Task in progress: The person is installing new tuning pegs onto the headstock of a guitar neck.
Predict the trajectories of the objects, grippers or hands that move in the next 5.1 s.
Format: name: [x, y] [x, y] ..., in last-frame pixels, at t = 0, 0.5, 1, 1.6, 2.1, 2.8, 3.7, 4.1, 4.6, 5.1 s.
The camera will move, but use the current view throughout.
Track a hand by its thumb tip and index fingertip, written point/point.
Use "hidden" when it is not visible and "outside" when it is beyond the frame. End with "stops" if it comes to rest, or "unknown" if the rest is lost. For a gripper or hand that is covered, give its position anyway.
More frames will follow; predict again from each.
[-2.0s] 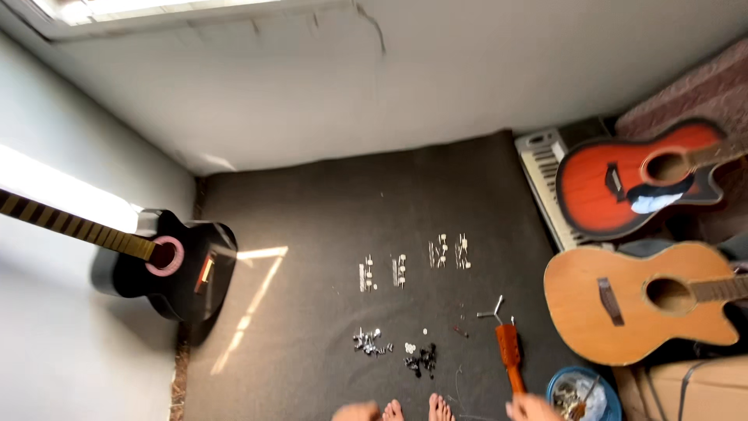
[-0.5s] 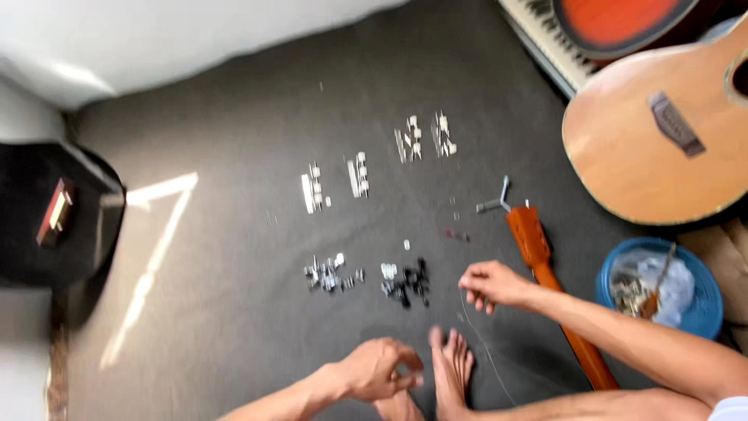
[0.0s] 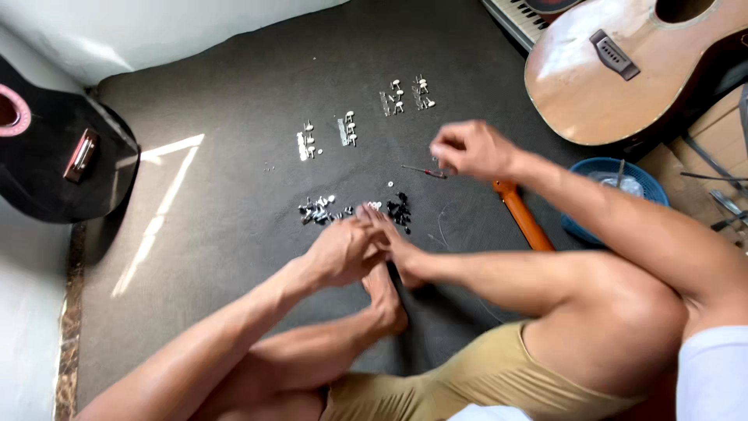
thin loose guitar string: [445, 242] [510, 271] [549, 289] [543, 293] [571, 258] [577, 234] [521, 234] [524, 239] [528, 245] [533, 253]
left hand: [386, 255]/[386, 245] [383, 220]/[382, 209] [363, 216]/[359, 212] [362, 226]/[361, 220] [364, 181]/[369, 179] [280, 185]/[285, 179] [269, 215]/[265, 214] [269, 200]/[264, 204] [271, 207]/[269, 205] [309, 178]/[304, 176]
right hand: [433, 149]/[438, 161] [471, 183]/[476, 180] [471, 254]/[471, 259] [516, 205]/[508, 213] [556, 197]/[555, 215] [593, 184]/[596, 218] [520, 192]/[525, 217] [487, 188]/[497, 198] [480, 194]/[477, 191] [503, 181]/[500, 173]

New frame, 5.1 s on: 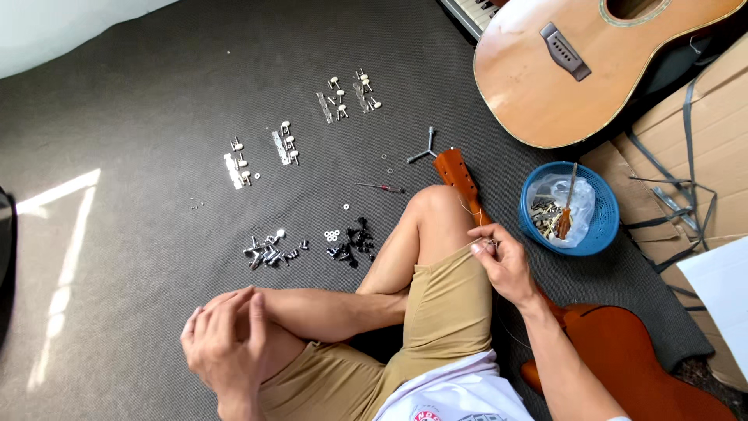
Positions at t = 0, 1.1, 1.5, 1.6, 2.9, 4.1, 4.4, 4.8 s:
orange-brown guitar with bare headstock: [573, 327] [573, 327] [561, 313] [561, 315] [443, 291] [464, 280] stops
thin loose guitar string: [514, 334] [532, 293] [532, 293] [532, 293] [532, 293] [532, 293] hidden hidden
left hand: [256, 295]/[249, 291] [232, 274]/[228, 279] [227, 287]/[224, 290] [226, 285]/[224, 287] [209, 314]/[209, 313] [248, 292]/[240, 301] [266, 289]/[248, 296] [272, 288]/[248, 293]
right hand: [474, 246]/[470, 236] [501, 254]/[499, 270] [491, 254]/[504, 234] [492, 255]/[504, 237] [439, 308]/[458, 290] [418, 163]/[429, 182] [401, 170]/[413, 182] [401, 172]/[410, 183]

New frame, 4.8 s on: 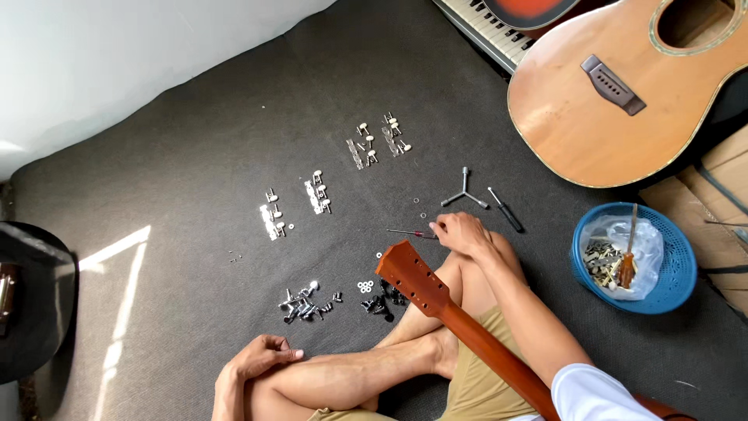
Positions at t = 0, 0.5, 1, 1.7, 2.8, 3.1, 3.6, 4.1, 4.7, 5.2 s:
left hand: [304, 354]/[280, 359] [301, 337]/[282, 363] [299, 324]/[292, 349] [292, 358]/[282, 359] [286, 348]/[274, 367] [281, 350]/[273, 361] [281, 352]/[271, 356] [284, 352]/[277, 357] [283, 355]/[281, 360] [285, 352]/[274, 355]
right hand: [432, 224]/[442, 235] [432, 225]/[445, 235] [430, 223]/[443, 232] [403, 194]/[403, 190] [370, 204]/[347, 160] [368, 211]/[348, 167] [386, 215]/[377, 206] [392, 225]/[385, 213] stops

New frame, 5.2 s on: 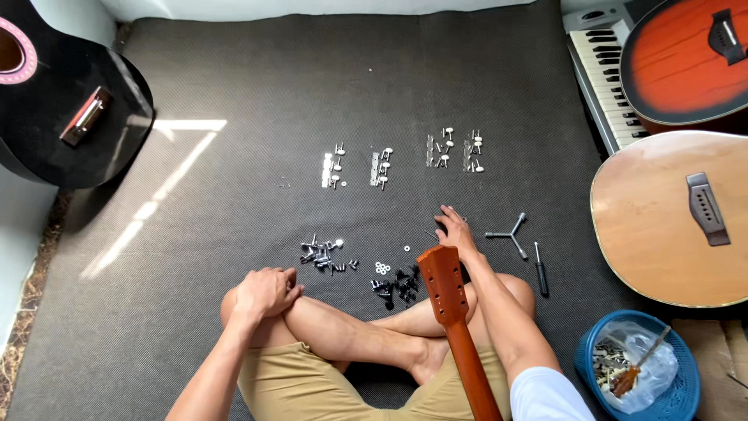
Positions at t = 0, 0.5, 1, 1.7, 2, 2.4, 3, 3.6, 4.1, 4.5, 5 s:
orange-brown guitar with bare headstock: [477, 386] [477, 386] [477, 386] [477, 386] [477, 386] [477, 386] [477, 386] [477, 386] outside stops
metal tuner mounting plate: [429, 151] [429, 151] [429, 151] [432, 145] [431, 157] [433, 175] [433, 178] [450, 285] [445, 293] stops
left hand: [300, 287]/[289, 285] [300, 287]/[292, 283] [310, 285]/[300, 291] [326, 270]/[305, 282] [325, 273]/[305, 281] [324, 273]/[304, 281] [324, 273]/[304, 282] [407, 284]/[409, 271] [446, 286]/[436, 271] stops
right hand: [437, 232]/[435, 219] [437, 233]/[435, 219] [441, 217]/[440, 209] [430, 167]/[432, 150] [428, 173]/[431, 163] [424, 185]/[436, 181] [433, 188]/[440, 193] [459, 309]/[463, 303] stops

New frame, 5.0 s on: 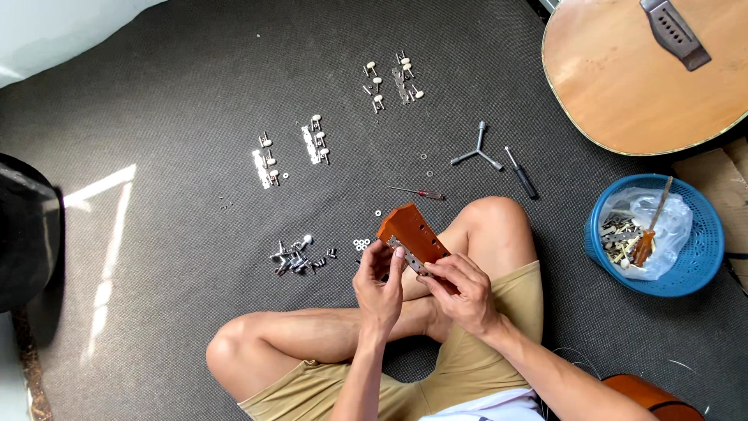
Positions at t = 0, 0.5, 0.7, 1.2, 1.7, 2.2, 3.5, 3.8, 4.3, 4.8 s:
orange-brown guitar with bare headstock: [514, 360] [515, 362] [516, 363] [517, 363] [531, 368] [533, 372] [533, 352] [513, 336] [503, 339] [504, 339]
metal tuner mounting plate: [409, 256] [411, 257] [411, 257] [411, 257] [415, 260] [413, 263] [410, 261] [401, 264] [387, 276] [388, 275]
small red-handled screwdriver: [418, 192] [418, 192] [418, 192] [418, 192] [418, 192] [418, 192] [418, 192] [411, 197] [408, 192] [425, 154]
left hand: [400, 251]/[391, 240] [402, 250]/[392, 239] [401, 251]/[392, 240] [402, 250]/[399, 245] [403, 250]/[401, 248] [402, 251]/[397, 244] [396, 250]/[398, 255] [388, 255]/[387, 266] [373, 269]/[371, 283] [373, 269]/[370, 284]
right hand: [422, 275]/[423, 267] [422, 276]/[423, 268] [422, 276]/[423, 267] [422, 276]/[423, 267] [435, 277]/[437, 266] [470, 242]/[464, 239] [419, 185]/[418, 186] [419, 183]/[421, 182] [420, 193]/[418, 194] [430, 161]/[433, 161]

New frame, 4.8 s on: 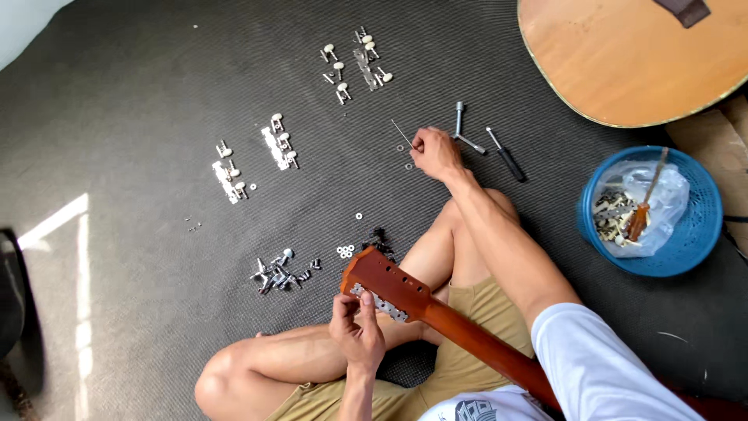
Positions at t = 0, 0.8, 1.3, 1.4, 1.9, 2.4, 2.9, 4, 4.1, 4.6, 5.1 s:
orange-brown guitar with bare headstock: [514, 366] [426, 337] [429, 349] [429, 365] outside outside outside stops
metal tuner mounting plate: [381, 303] [368, 304] [364, 299] [363, 301] [378, 314] [376, 320] hidden [320, 402] [315, 413] outside hidden
small red-handled screwdriver: [407, 138] [323, 103] [350, 130] [356, 136] [386, 166] [387, 169] outside hidden hidden hidden outside
left hand: [364, 296]/[363, 310] [357, 297]/[353, 304] [352, 293]/[351, 301] [351, 295]/[341, 287] [362, 303]/[344, 292] [354, 311]/[346, 303] [310, 360]/[315, 349] [299, 360]/[305, 350] [292, 372]/[298, 368] [301, 385]/[302, 384] [306, 398]/[309, 392]
right hand: [413, 151]/[417, 151] [345, 112]/[345, 113] [335, 125]/[335, 126] [348, 141]/[347, 138] [398, 171]/[398, 172] [401, 161]/[401, 164] [380, 263]/[378, 264] [369, 404]/[365, 408] [368, 408]/[336, 407] outside outside/[325, 417]

